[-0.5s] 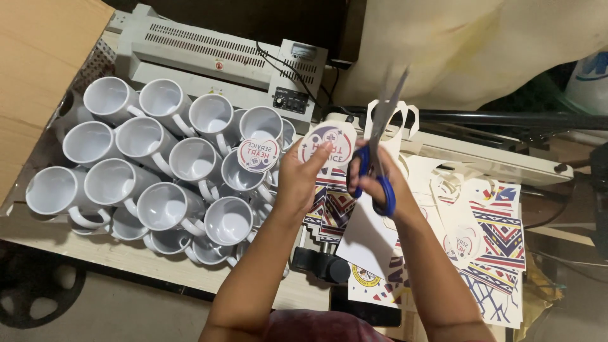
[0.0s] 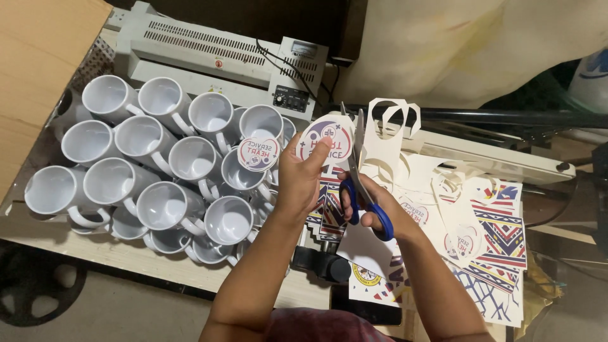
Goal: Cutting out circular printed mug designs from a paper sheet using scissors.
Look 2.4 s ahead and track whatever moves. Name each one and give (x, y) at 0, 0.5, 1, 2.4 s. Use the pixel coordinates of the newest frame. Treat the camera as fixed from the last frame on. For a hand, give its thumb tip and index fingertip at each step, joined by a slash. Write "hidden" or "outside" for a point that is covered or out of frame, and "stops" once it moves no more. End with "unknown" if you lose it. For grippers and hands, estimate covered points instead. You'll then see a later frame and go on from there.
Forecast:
blue-handled scissors: (354, 176) (356, 173) (364, 177) (374, 182)
circular printed paper design: (326, 141) (327, 141) (327, 144) (336, 156)
left hand: (325, 140)/(326, 132) (326, 141)/(327, 133) (328, 141)/(330, 133) (342, 156)/(345, 147)
right hand: (367, 222)/(337, 177) (366, 220)/(339, 173) (367, 221)/(353, 182) (391, 228)/(363, 183)

